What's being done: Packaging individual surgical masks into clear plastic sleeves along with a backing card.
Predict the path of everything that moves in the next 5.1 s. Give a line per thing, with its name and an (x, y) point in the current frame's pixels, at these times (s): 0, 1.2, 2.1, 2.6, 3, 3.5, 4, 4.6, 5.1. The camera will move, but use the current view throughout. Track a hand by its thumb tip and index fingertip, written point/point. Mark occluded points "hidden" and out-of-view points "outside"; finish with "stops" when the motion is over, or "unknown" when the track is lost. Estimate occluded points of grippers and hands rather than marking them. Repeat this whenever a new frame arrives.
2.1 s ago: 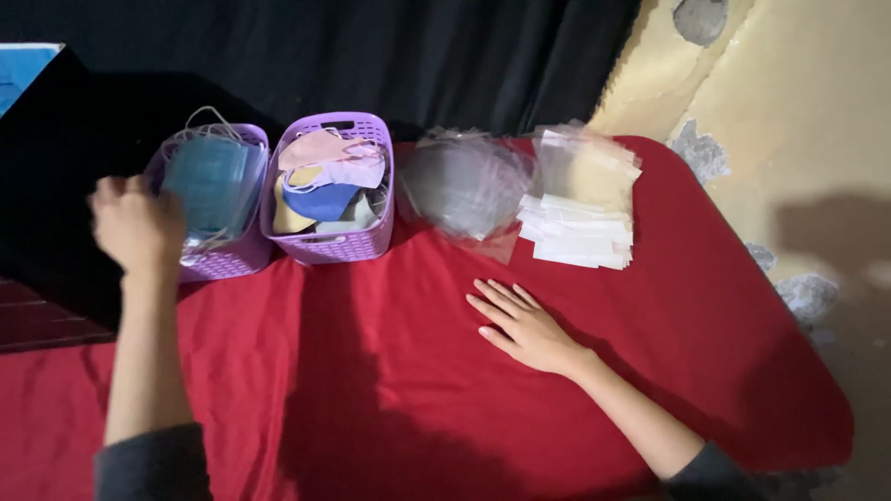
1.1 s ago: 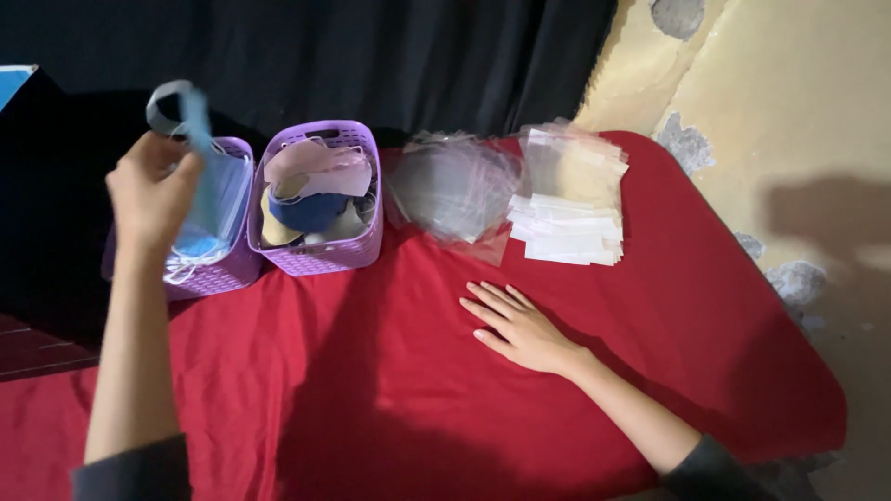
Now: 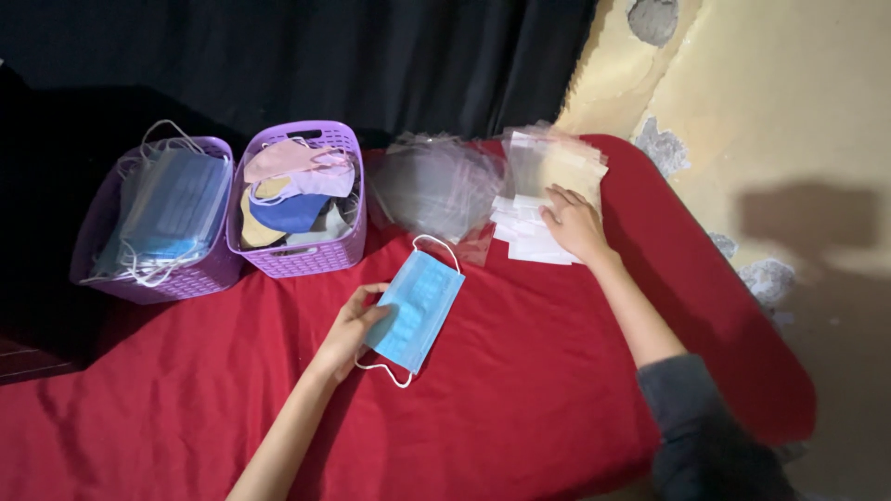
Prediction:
clear plastic sleeve with white header: (553, 192) (479, 314) (399, 294) (400, 303) (401, 303) (377, 282) (416, 260) (370, 282) (350, 270)
left hand: (387, 308)/(389, 288) (399, 317)/(408, 277) (360, 284)/(366, 276) (385, 297)/(369, 276) (381, 296)/(386, 285) (364, 287)/(364, 274) (354, 294)/(379, 270) (326, 289)/(365, 272) (339, 288)/(371, 266)
right hand: (541, 209)/(543, 190) (505, 298)/(479, 303) (427, 319)/(417, 308) (421, 303)/(419, 304) (424, 298)/(421, 302) (429, 288)/(427, 286) (419, 301)/(400, 287) (413, 327)/(395, 313) (415, 319)/(391, 309)

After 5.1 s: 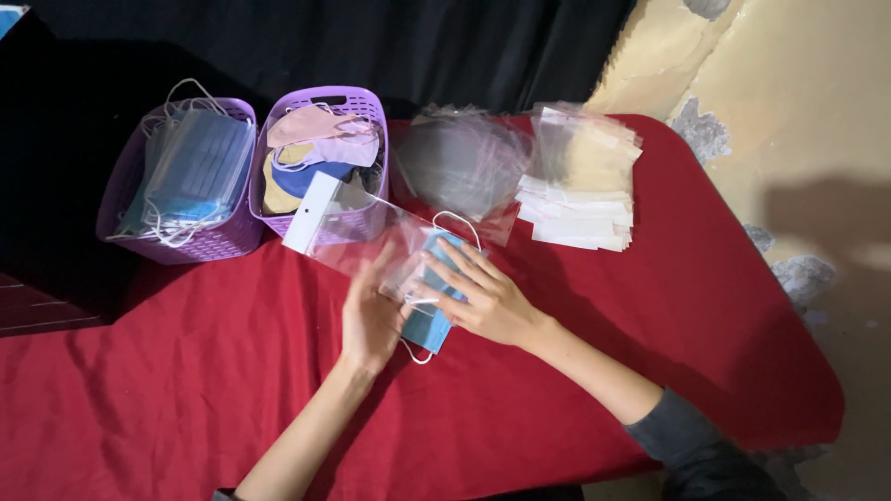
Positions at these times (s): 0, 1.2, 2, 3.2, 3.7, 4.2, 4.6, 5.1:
bright blue surgical mask: (437, 291) (442, 316) (482, 274) (475, 316) (480, 316) (485, 328) (496, 331) (489, 338)
clear plastic sleeve with white header: (373, 242) (319, 243) (336, 246) (362, 248) (374, 251) (392, 259) (411, 267) (423, 271)
left hand: (361, 260)/(393, 239) (327, 244)/(336, 228) (354, 252)/(363, 236) (386, 263)/(398, 241) (395, 269)/(408, 246) (402, 275)/(416, 250) (414, 282)/(430, 259) (440, 304)/(411, 244)
right hand: (438, 295)/(413, 284) (450, 302)/(453, 289) (501, 263)/(504, 245) (479, 285)/(478, 290) (482, 277)/(477, 283) (478, 293)/(479, 298) (481, 280)/(476, 254) (480, 284)/(489, 265)

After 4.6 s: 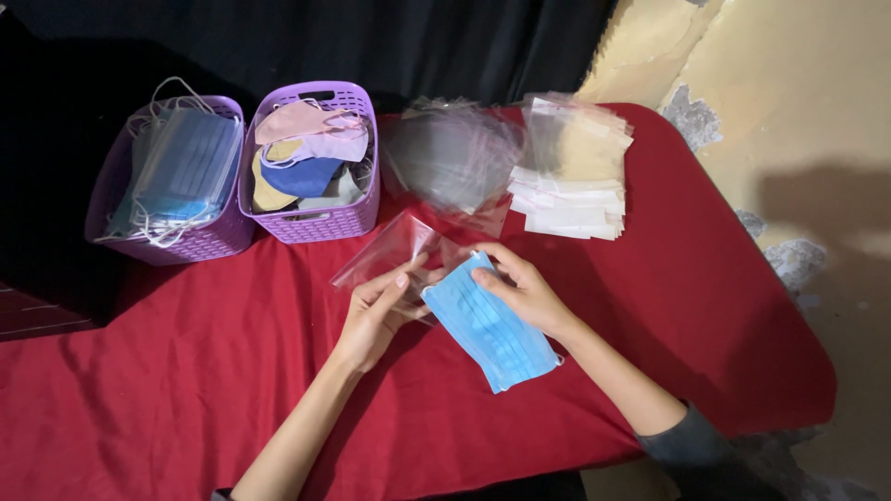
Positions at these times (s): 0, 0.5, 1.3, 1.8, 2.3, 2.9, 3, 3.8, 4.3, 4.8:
bright blue surgical mask: (490, 323) (483, 330) (473, 327) (464, 325) (472, 331) (474, 333) (474, 334) (475, 321) (453, 303) (442, 308)
left hand: (406, 276)/(423, 252) (433, 298)/(403, 238) (428, 292)/(398, 231) (421, 286)/(390, 230) (434, 296)/(410, 236) (434, 299)/(411, 237) (440, 302)/(417, 238) (433, 297)/(414, 242) (408, 278)/(386, 227) (395, 283)/(385, 233)
right hand: (473, 272)/(468, 247) (474, 277)/(482, 258) (489, 264)/(494, 254) (478, 275)/(478, 268) (485, 275)/(477, 262) (475, 275)/(474, 281) (476, 275)/(476, 281) (470, 281)/(468, 266) (469, 282)/(467, 257) (464, 286)/(479, 258)

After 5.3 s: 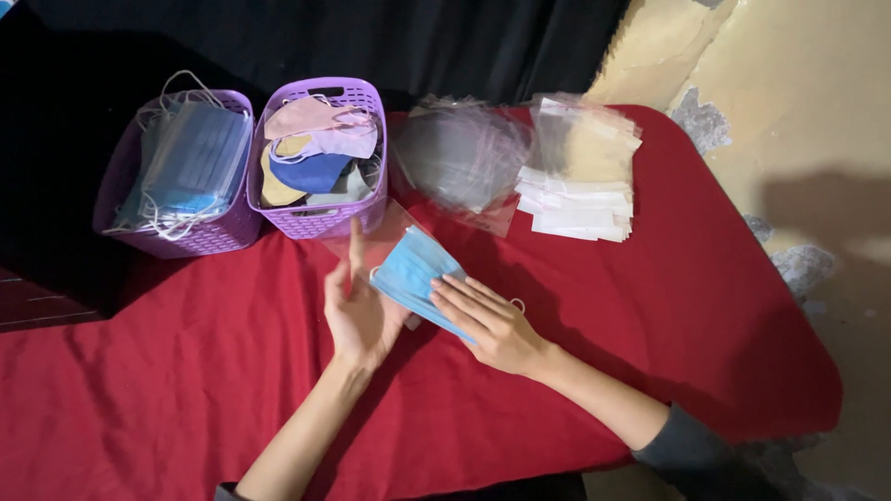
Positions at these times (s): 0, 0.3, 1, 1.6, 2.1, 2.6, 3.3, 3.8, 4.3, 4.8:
bright blue surgical mask: (429, 283) (424, 286) (415, 289) (428, 267) (417, 280) (433, 286) (416, 282) (395, 273) (404, 275) (386, 266)
clear plastic sleeve with white header: (393, 262) (388, 269) (392, 280) (393, 262) (383, 270) (414, 279) (398, 274) (385, 270) (396, 271) (382, 263)
left hand: (345, 262)/(356, 219) (352, 261)/(378, 231) (378, 277)/(417, 249) (362, 301)/(337, 212) (334, 259)/(343, 219) (402, 258)/(420, 238) (416, 269)/(427, 259) (356, 247)/(382, 243) (387, 247)/(414, 250) (363, 244)/(383, 239)
right hand: (450, 317)/(430, 295) (449, 320)/(429, 301) (441, 341)/(414, 307) (471, 304)/(451, 269) (427, 361)/(414, 303) (427, 365)/(416, 301) (425, 372)/(413, 307) (427, 366)/(413, 306) (424, 366)/(412, 305) (468, 285)/(466, 261)

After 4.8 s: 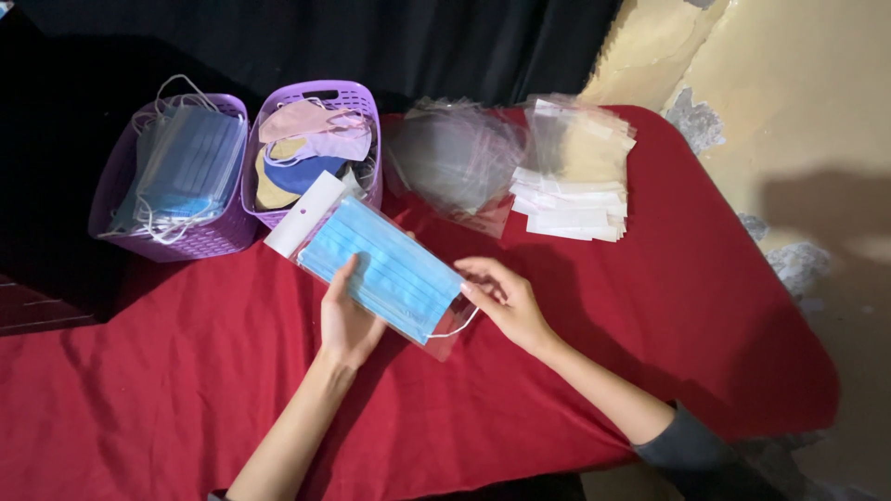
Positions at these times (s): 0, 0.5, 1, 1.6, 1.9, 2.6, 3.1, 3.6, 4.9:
bright blue surgical mask: (380, 269) (417, 273) (673, 172) (696, 230) stops
clear plastic sleeve with white header: (376, 266) (413, 264) (675, 168) (696, 228) stops
pale blue surgical mask: (192, 154) (192, 154) (192, 154) (192, 154) (192, 154) (192, 154) (184, 147) (188, 155) (414, 291)
left hand: (358, 247)/(378, 242) (392, 268)/(402, 258) (364, 279)/(367, 254) (364, 279)/(366, 253) (361, 280)/(364, 254) (357, 272)/(360, 256) (149, 168)/(133, 165) (138, 180)/(128, 167) (365, 294)/(365, 277)
right hand: (463, 287)/(461, 263) (464, 292)/(463, 283) (692, 209)/(696, 204) (719, 253)/(732, 241) (704, 207)/(722, 186) (465, 313)/(446, 285) (465, 312)/(446, 279) (464, 312)/(446, 282) (568, 194)/(577, 166)

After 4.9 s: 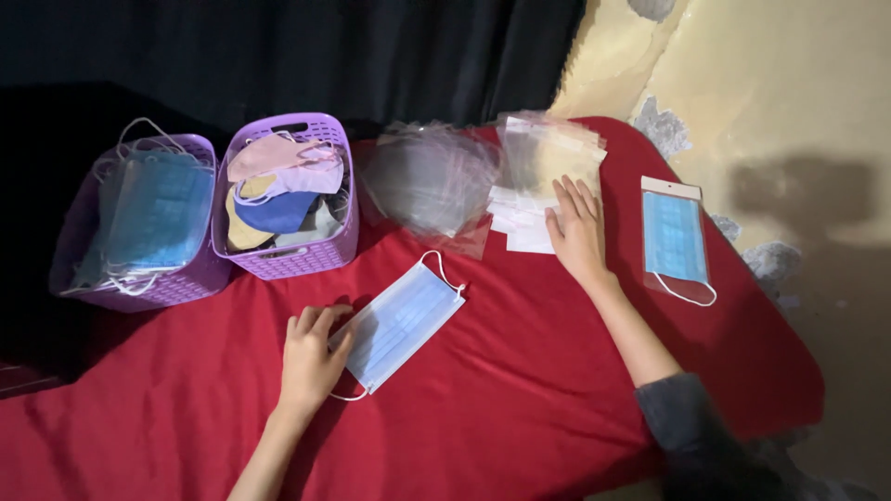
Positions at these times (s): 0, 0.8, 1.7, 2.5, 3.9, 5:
clear plastic sleeve with white header: (546, 184) (496, 191) (394, 347) (408, 405) (406, 389) (394, 280)
left hand: (352, 328)/(350, 310) (358, 306)/(365, 309) (359, 296)/(375, 289) (429, 357)/(430, 369) (421, 378)/(421, 352) (392, 363)/(386, 269)
right hand: (548, 211)/(554, 183) (529, 229)/(528, 216) (422, 416)/(412, 376) (467, 315)/(456, 286) (460, 327)/(464, 321) (480, 281)/(456, 256)

